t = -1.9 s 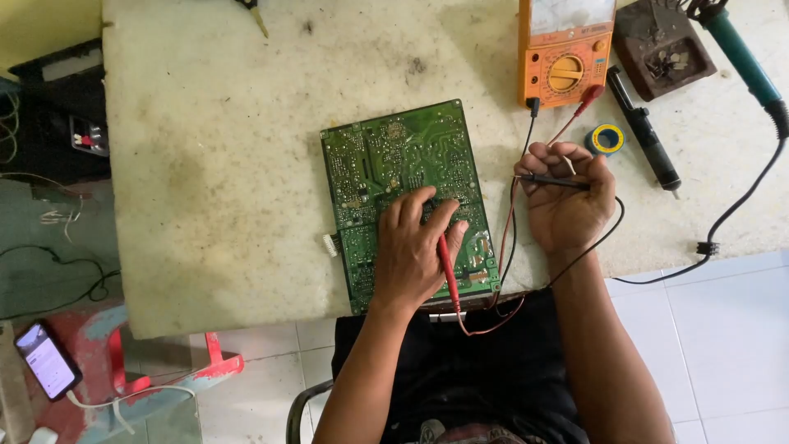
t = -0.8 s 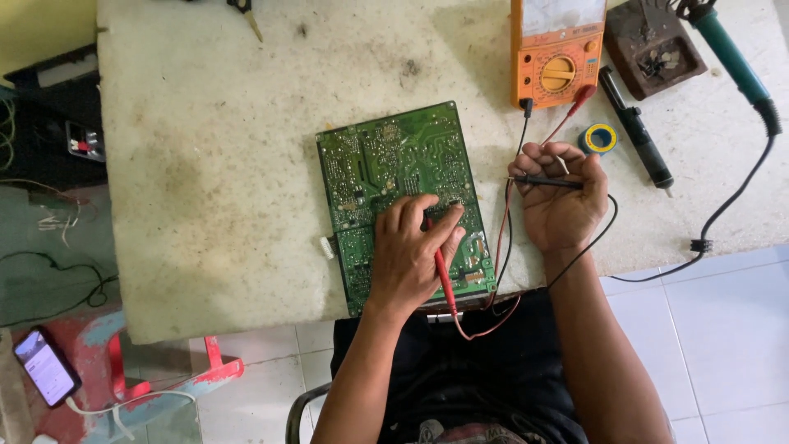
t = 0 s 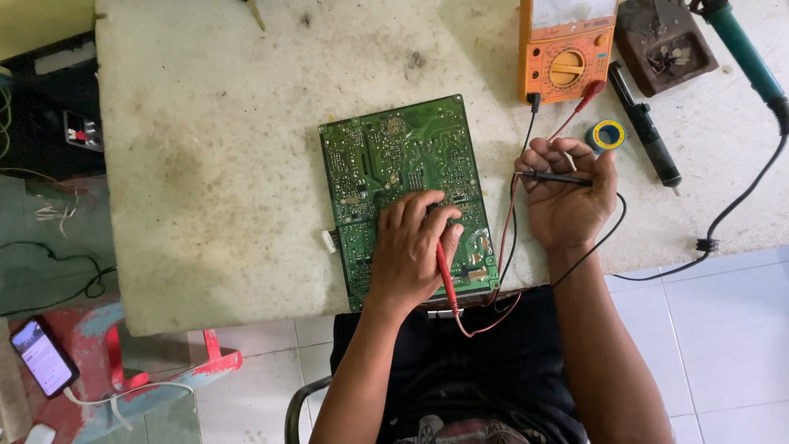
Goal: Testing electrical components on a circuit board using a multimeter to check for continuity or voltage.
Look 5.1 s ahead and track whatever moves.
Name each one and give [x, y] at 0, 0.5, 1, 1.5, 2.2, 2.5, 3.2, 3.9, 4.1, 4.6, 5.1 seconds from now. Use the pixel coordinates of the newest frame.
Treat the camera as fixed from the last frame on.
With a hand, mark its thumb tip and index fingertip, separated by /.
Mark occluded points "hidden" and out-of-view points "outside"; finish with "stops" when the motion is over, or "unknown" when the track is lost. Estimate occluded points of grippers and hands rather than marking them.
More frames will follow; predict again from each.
red multimeter probe: [444, 268] [443, 263] [446, 263] [446, 267] [430, 271] [405, 236] [409, 226] stops
black multimeter probe: [556, 178] [556, 177] [557, 178] [557, 178] [552, 171] [545, 159] [521, 172] [524, 168] stops
left hand: [457, 227]/[456, 212] [458, 228]/[467, 209] [455, 230]/[471, 210] [455, 231]/[470, 210] [452, 226]/[442, 210] [425, 188]/[427, 174] [436, 202]/[438, 187] [440, 202]/[437, 192] stops
right hand: [612, 156]/[560, 143] [613, 157]/[559, 142] [616, 155]/[559, 141] [617, 157]/[561, 142] [531, 172]/[538, 155] [521, 158]/[521, 151] [494, 173]/[506, 165] [505, 165]/[516, 162] stops

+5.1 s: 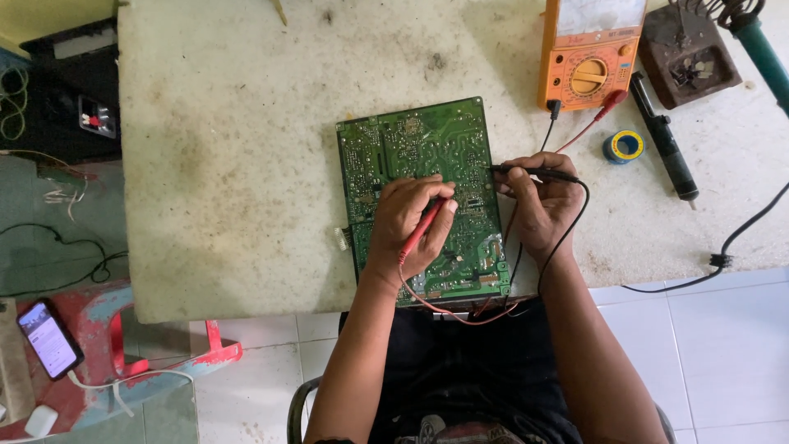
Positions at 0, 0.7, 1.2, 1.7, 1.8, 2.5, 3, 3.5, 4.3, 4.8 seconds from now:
red multimeter probe: [422, 227] [422, 226] [421, 227] [415, 210] [416, 210] [417, 201] [405, 208] [512, 249] [580, 208] [580, 208]
black multimeter probe: [535, 171] [537, 172] [537, 171] [537, 171] [537, 172] [538, 172] [539, 172] [577, 204] [584, 190] [584, 190]
left hand: [455, 203]/[453, 196] [456, 204]/[453, 197] [455, 203]/[453, 196] [443, 191]/[426, 176] [443, 192]/[428, 175] [435, 185]/[427, 166] [423, 192]/[416, 170] [521, 230]/[540, 200] [469, 237]/[470, 212] [370, 211]/[353, 205]
right hand: [517, 168]/[526, 166] [517, 168]/[526, 166] [517, 168]/[526, 166] [518, 168]/[525, 165] [518, 169]/[525, 165] [517, 168]/[525, 165] [523, 166]/[529, 163] [570, 210]/[555, 198] [642, 231]/[629, 208] [481, 204]/[496, 204]

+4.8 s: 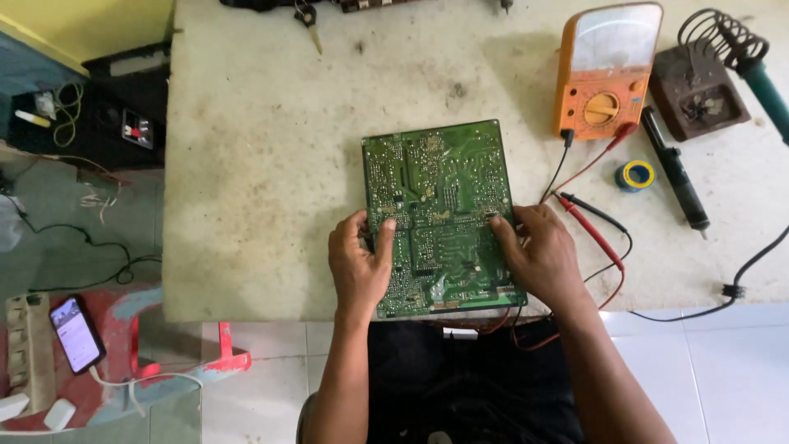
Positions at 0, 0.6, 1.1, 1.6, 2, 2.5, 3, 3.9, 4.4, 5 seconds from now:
green circuit board: [441, 220] [440, 151] [440, 148] [435, 145] stops
left hand: [389, 223]/[373, 218] [387, 182]/[368, 167] [406, 193]/[378, 176] [404, 183]/[375, 165] stops
right hand: [494, 222]/[508, 223] [516, 181]/[514, 160] [476, 189]/[507, 152] [455, 206]/[488, 160] [454, 203]/[483, 159] [454, 204]/[486, 160] [455, 203]/[483, 163] [455, 206]/[482, 169] [455, 204]/[494, 165] [457, 200]/[499, 163]

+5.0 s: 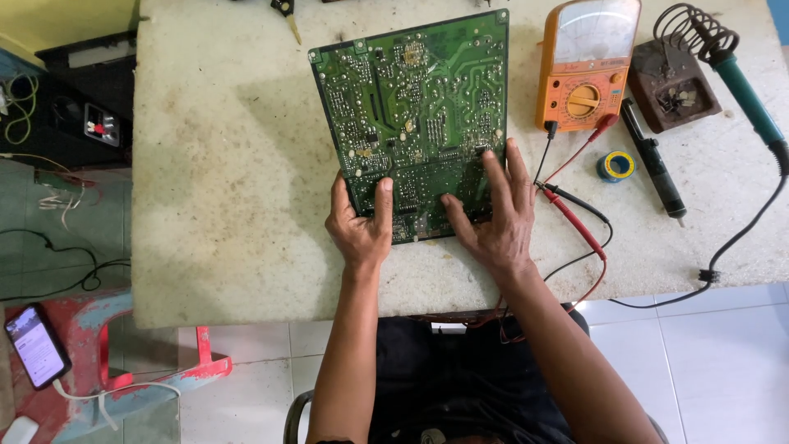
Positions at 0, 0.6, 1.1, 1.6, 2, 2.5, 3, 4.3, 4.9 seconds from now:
right hand: [443, 194]/[485, 155] [443, 192]/[480, 153] [444, 193]/[478, 166] [446, 192]/[470, 167] [445, 192]/[467, 168] [446, 193]/[466, 167] [447, 195]/[474, 158] [447, 193]/[476, 169] [553, 208]/[563, 195]

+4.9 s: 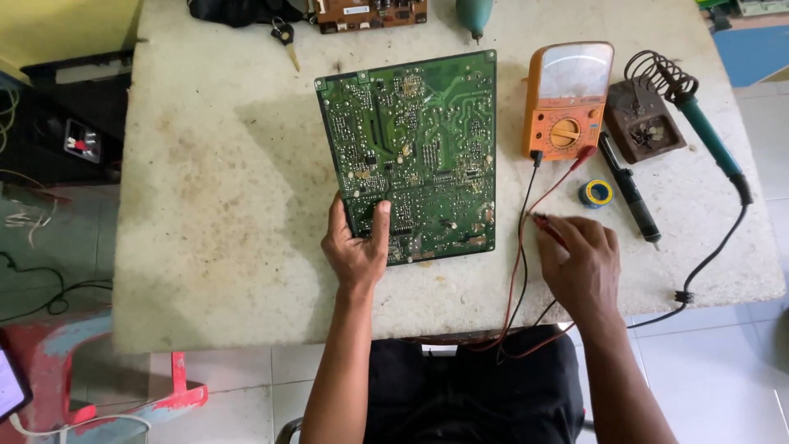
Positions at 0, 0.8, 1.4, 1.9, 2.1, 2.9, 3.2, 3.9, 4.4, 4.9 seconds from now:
red multimeter probe: [554, 236] [538, 236] [533, 218] [529, 219] [533, 219] [528, 218] [530, 218] [531, 217] [530, 218] [506, 259]
right hand: [540, 232]/[550, 220] [521, 210]/[545, 186] [504, 204]/[510, 200] [499, 203]/[507, 201] [501, 204]/[508, 201] [499, 203]/[507, 201] [497, 203]/[506, 202] [501, 203]/[508, 200] [499, 203]/[507, 201] [486, 214]/[488, 201]

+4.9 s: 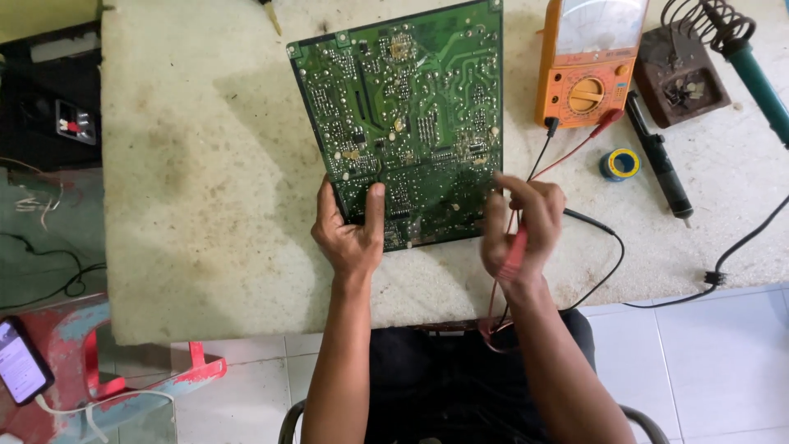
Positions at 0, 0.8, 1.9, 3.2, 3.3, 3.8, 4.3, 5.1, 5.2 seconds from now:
red multimeter probe: [515, 247] [501, 260] [584, 199] [565, 185] [570, 189] [638, 217] [588, 213] stops
black multimeter probe: [582, 218] [582, 218] [582, 218] [582, 218] [582, 218] [582, 218] [628, 266] [531, 217] [516, 200]
left hand: [381, 181]/[346, 159] [379, 183]/[344, 161] [382, 186]/[348, 167] [379, 185]/[345, 165] [380, 182]/[346, 162] [378, 187]/[358, 175] [376, 186]/[348, 167] [366, 179]/[350, 173] [369, 180]/[353, 177]
right hand: [493, 193]/[495, 178] [500, 202]/[497, 203] [528, 182]/[530, 168] [520, 169]/[526, 153] [519, 174]/[527, 158] [612, 211]/[594, 178] [634, 284]/[625, 232] [522, 231]/[516, 194] [488, 209]/[511, 175]

